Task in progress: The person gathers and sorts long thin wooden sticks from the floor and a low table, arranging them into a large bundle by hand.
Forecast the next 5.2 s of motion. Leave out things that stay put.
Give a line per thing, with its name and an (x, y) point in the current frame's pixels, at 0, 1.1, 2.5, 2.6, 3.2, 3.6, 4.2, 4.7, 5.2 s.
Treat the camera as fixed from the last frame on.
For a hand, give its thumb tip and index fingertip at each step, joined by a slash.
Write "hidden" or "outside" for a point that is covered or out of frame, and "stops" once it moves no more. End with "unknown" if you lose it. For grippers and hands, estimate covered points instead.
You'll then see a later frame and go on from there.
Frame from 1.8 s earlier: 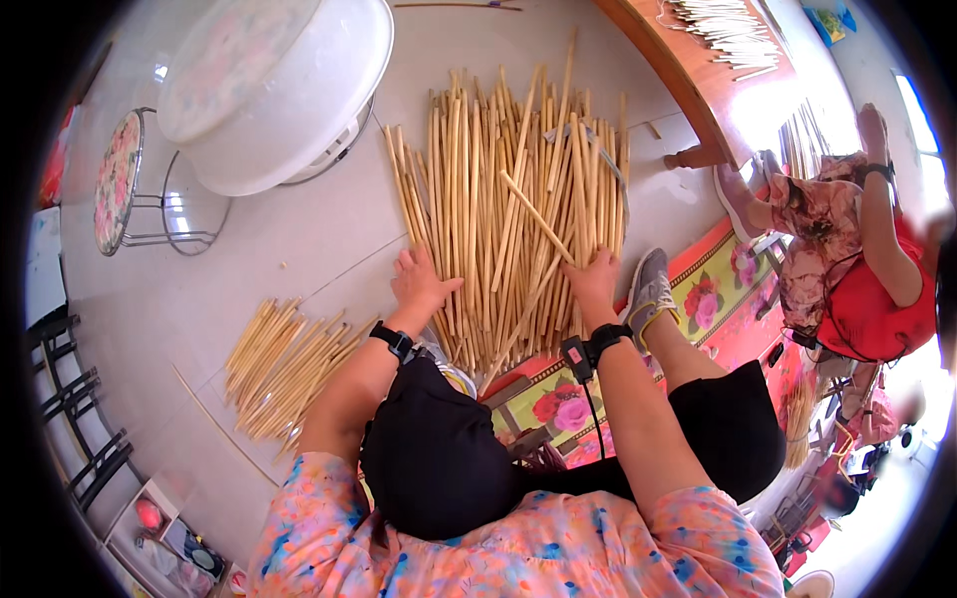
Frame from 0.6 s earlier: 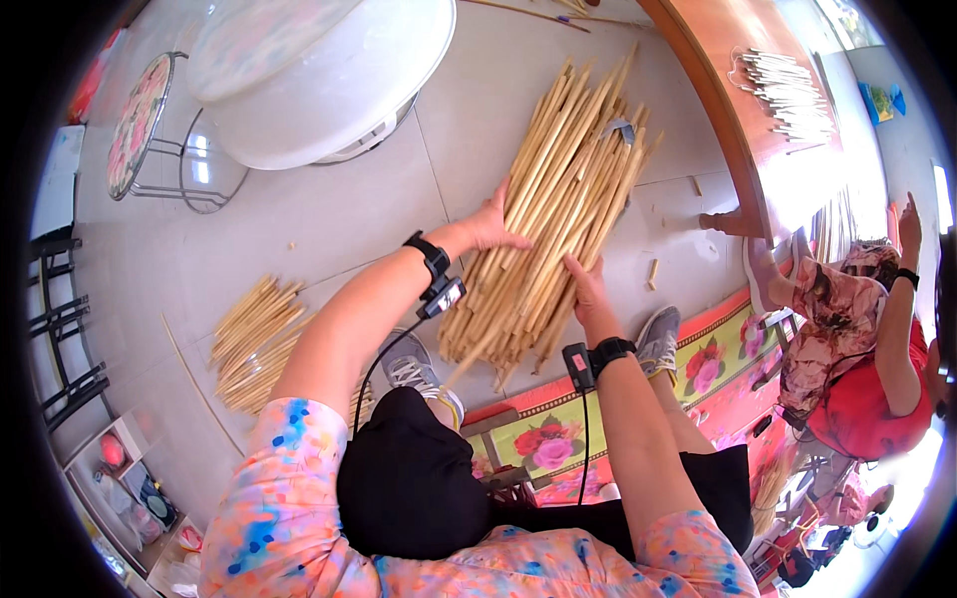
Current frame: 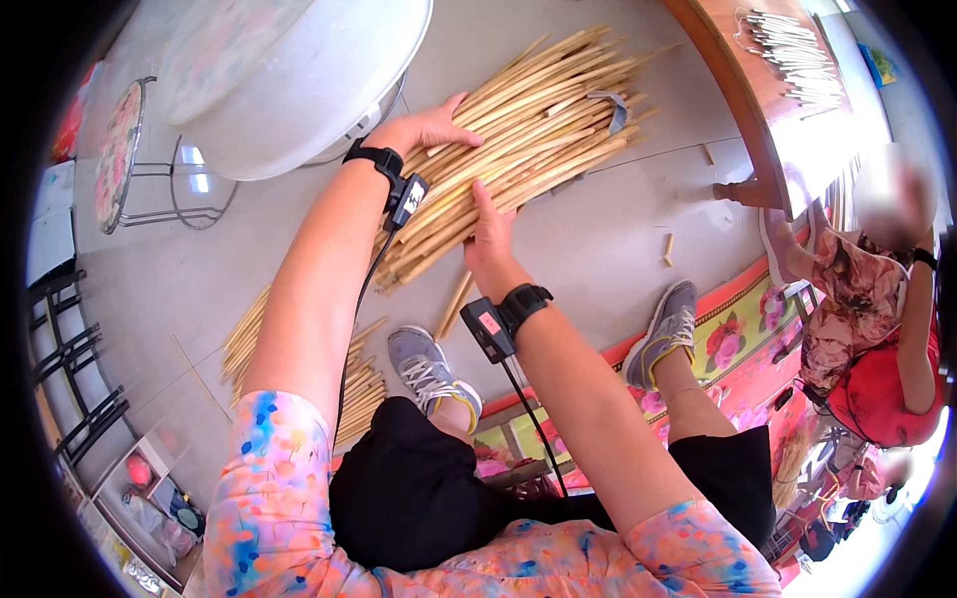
large bundle of long wooden sticks: (505, 152) (544, 153) (503, 188) stops
small pile of long wooden sticks: hidden hidden (562, 325) (571, 346) (596, 332) (604, 323) (592, 318) stops
long thin wooden stick: hidden hidden hidden hidden hidden (528, 257) (528, 257) (525, 272) (551, 314)
left hand: (480, 144)/(468, 99) (469, 146)/(455, 95) (475, 254)/(484, 239) (478, 293)/(480, 285) (513, 339)/(507, 326) (515, 302)/(514, 293) (522, 316)/(515, 306) (510, 285)/(504, 278) (538, 317)/(531, 310)
right hand: (476, 184)/(502, 190) (452, 228)/(455, 231) (527, 311)/(527, 308) (534, 323)/(534, 320) (539, 323)/(543, 322) (555, 322)/(565, 324) (553, 326)/(558, 328) (561, 326)/(560, 328) (564, 323)/(561, 327)

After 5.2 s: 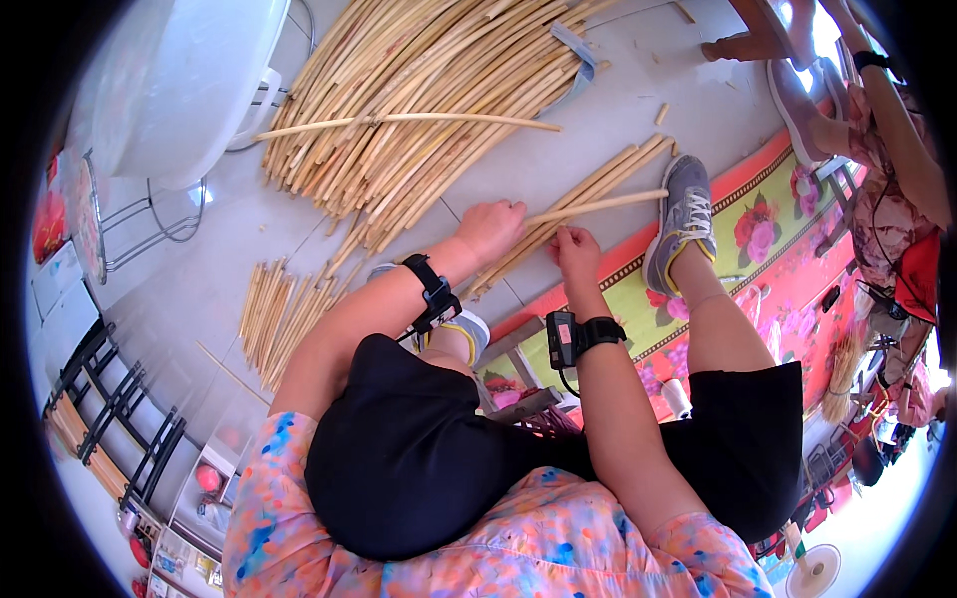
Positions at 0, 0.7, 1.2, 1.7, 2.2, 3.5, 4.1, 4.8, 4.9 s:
bunch of long wooden sticks: hidden hidden hidden hidden (557, 200) (556, 204) (592, 209) (624, 215) (623, 215)
left hand: (522, 224)/(513, 218) (508, 197)/(503, 188) (457, 169)/(457, 168) (496, 197)/(494, 194) (501, 193)/(494, 187) (462, 175)/(459, 167) (459, 173)/(460, 164) (502, 171)/(498, 165) (473, 166)/(472, 164)
right hand: (560, 226)/(559, 231) (566, 229)/(564, 232) (566, 229)/(564, 231) (566, 228)/(562, 231) (549, 190)/(545, 194) (552, 193)/(549, 189) (602, 197)/(596, 194) (631, 192)/(627, 198) (624, 191)/(623, 194)

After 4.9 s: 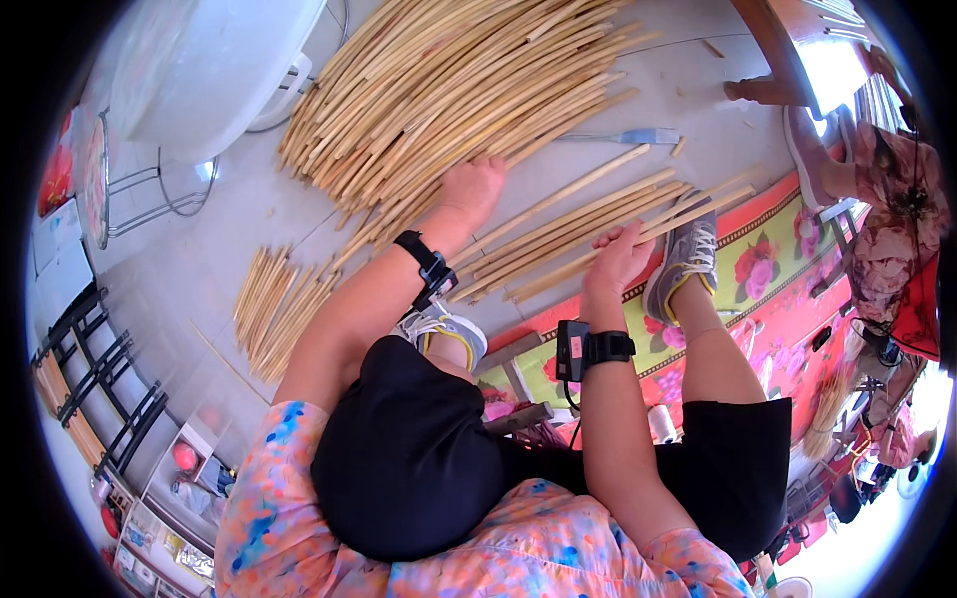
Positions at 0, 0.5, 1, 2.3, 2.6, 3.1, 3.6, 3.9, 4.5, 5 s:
bunch of long wooden sticks: (631, 242) (587, 232) (600, 242) (606, 239) (603, 234) (593, 225) (570, 214) (578, 207) (593, 213) (587, 213)
a few long wooden sticks: hidden hidden (494, 160) (485, 177) (479, 144) (479, 150) (494, 152) (527, 172) (533, 171) (540, 186)
left hand: (490, 178)/(489, 176) (576, 233)/(566, 221) (484, 179)/(482, 168) (494, 185)/(487, 175) (490, 160)/(502, 154) (494, 147)/(504, 137) (510, 151)/(520, 138) (530, 189)/(533, 156) (532, 181)/(549, 177) (542, 194)/(557, 193)
right hand: (635, 219)/(634, 222) (589, 206)/(584, 209) (610, 218)/(601, 228) (609, 216)/(603, 224) (608, 216)/(601, 223) (586, 206)/(585, 215) (531, 216)/(536, 213) (545, 202)/(551, 196) (578, 201)/(569, 196) (569, 200)/(560, 196)

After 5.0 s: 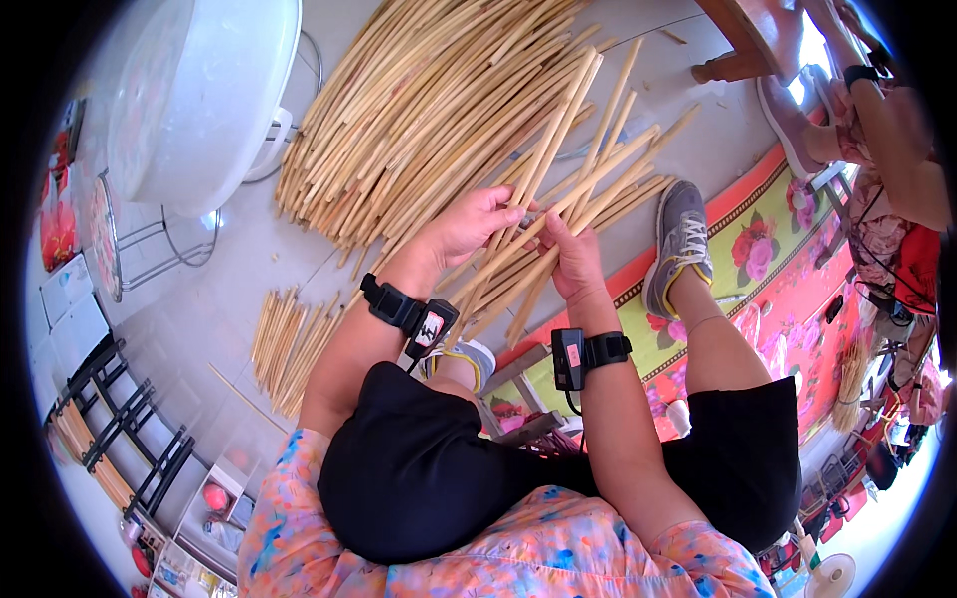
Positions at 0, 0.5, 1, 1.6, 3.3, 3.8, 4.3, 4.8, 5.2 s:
bunch of long wooden sticks: (571, 221) (573, 224) (619, 230) (579, 231) (647, 210) (584, 201) (592, 221) (611, 225) (626, 220)
a few long wooden sticks: (520, 202) (518, 208) (465, 176) (515, 199) hidden hidden hidden hidden hidden
left hand: (523, 210)/(538, 206) (526, 221)/(535, 207) (475, 177)/(483, 164) (522, 205)/(534, 197) (470, 210)/(468, 204) (538, 218)/(526, 208) (473, 195)/(470, 186) (464, 202)/(461, 193) (481, 209)/(491, 193)
right hand: (551, 211)/(543, 209) (546, 210)/(547, 207) (623, 202)/(612, 201) (581, 205)/(568, 204) (633, 211)/(635, 197) (564, 208)/(559, 205) (574, 217)/(575, 211) (605, 216)/(607, 200) (618, 216)/(614, 204)

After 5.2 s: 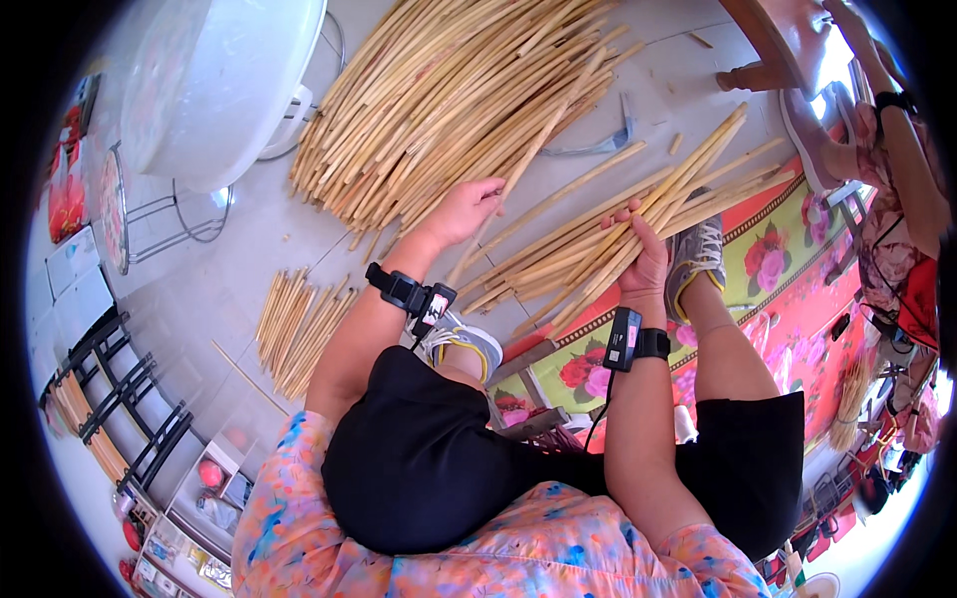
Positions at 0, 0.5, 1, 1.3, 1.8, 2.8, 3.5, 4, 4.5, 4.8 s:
bunch of long wooden sticks: (643, 221) (641, 223) (644, 218) (647, 219) (653, 219) (670, 221) (667, 218) (662, 224) (649, 221) (650, 223)
left hand: (498, 200)/(509, 184) (489, 198)/(486, 185) (518, 218)/(512, 215) (477, 198)/(477, 194) (477, 199)/(475, 193) (481, 194)/(482, 184) (474, 208)/(468, 202) (396, 228)/(391, 229) (429, 261)/(426, 259) (429, 263)/(424, 257)
right hand: (635, 216)/(632, 204) (628, 214)/(638, 192) (630, 210)/(635, 194) (636, 209)/(638, 193) (646, 209)/(650, 193) (665, 210)/(671, 195) (662, 209)/(668, 192) (665, 207)/(671, 191) (650, 200)/(658, 183) (644, 202)/(653, 185)

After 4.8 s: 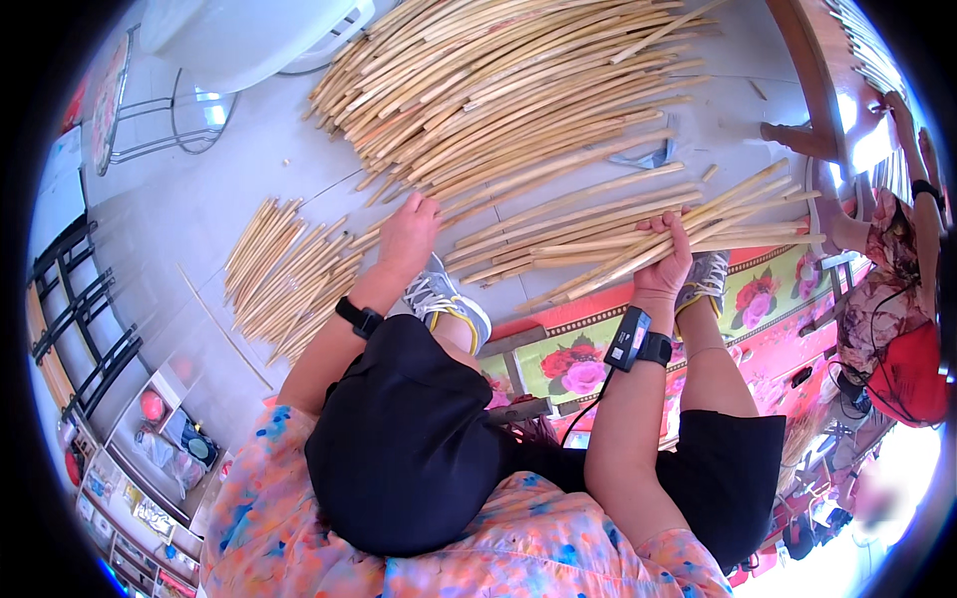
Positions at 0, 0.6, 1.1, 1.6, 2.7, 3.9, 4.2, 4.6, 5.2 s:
small pile of long wooden sticks: (576, 227) (576, 227) (593, 218) (604, 219) (590, 218) (596, 215) (596, 233) stops
bunch of long wooden sticks: (673, 239) (714, 257) (732, 268) (683, 249) (702, 256) (714, 262) (713, 260) stops
left hand: (439, 222)/(435, 215) (486, 250)/(484, 243) (488, 247)/(485, 238) (504, 250)/(504, 242) (511, 218)/(505, 208) (510, 229)/(506, 218) (535, 246)/(536, 239) (496, 185)/(497, 181) (494, 173)/(498, 174)
right hand: (674, 219)/(683, 204) (723, 240)/(731, 230) (748, 248)/(749, 242) (691, 234)/(699, 219) (704, 247)/(714, 232) (726, 244)/(734, 236) (728, 243)/(737, 234) (726, 242)/(735, 233) (716, 237)/(726, 229)

